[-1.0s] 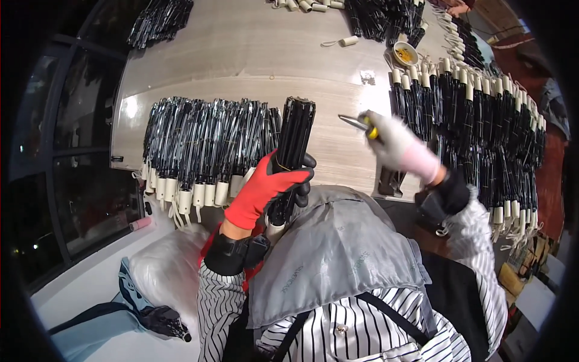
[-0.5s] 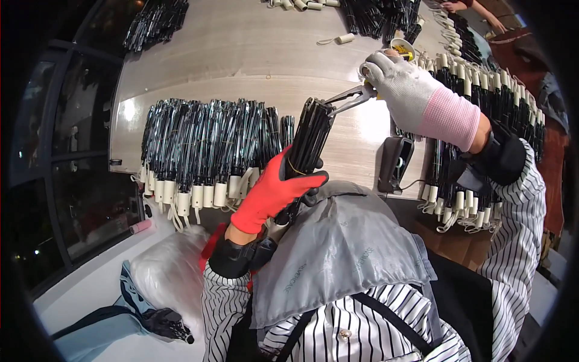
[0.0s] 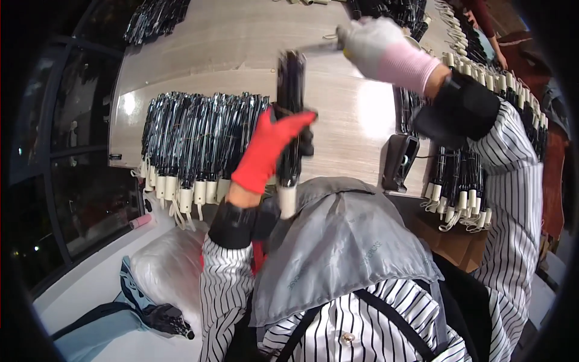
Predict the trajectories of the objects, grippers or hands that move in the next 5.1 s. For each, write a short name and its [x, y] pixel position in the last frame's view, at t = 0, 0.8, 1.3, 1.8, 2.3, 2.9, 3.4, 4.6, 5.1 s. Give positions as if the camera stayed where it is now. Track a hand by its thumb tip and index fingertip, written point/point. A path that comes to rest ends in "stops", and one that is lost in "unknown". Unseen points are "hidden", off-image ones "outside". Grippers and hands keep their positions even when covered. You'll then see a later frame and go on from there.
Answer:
black folding umbrella frame with cream handle: [289, 131] [273, 127] [242, 53] [226, 60] [221, 70] stops
yellow and black pliers: [337, 45] [318, 168] [343, 136] [350, 145] stops
black folding umbrella frame with cream handle: [389, 92] [389, 92] [389, 92] [390, 88] [344, 70] [310, 117] [311, 105] [146, 96] [64, 152]
left hand: [306, 124]/[301, 123] [295, 128]/[287, 120] [258, 49]/[245, 43] [244, 77]/[239, 60] [366, 70]/[356, 61] [319, 125]/[310, 88] [329, 124]/[289, 83] [138, 73]/[153, 55] [89, 145]/[88, 130]
right hand: [357, 55]/[357, 44] [332, 185]/[337, 172] [348, 145]/[354, 142] [390, 117]/[392, 115] [399, 76]/[391, 74] [324, 103]/[316, 84] [341, 79]/[338, 69] [231, 126]/[235, 109] [160, 166]/[166, 169]

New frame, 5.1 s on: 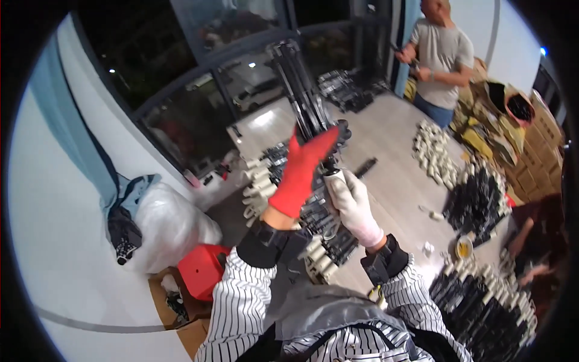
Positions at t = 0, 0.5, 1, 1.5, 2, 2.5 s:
black folding umbrella frame with cream handle: [309, 113] [305, 79] [348, 167] [386, 125] [365, 41] [381, 117]
left hand: [332, 137]/[333, 130] [360, 154]/[351, 153] [283, 97]/[311, 97] [393, 121]/[386, 112] [399, 131]/[375, 114] [275, 126]/[275, 117]
right hand: [332, 180]/[327, 184] [344, 181]/[338, 180] [414, 265]/[406, 269] [408, 186]/[388, 187] [388, 167]/[388, 150] [416, 230]/[402, 231]

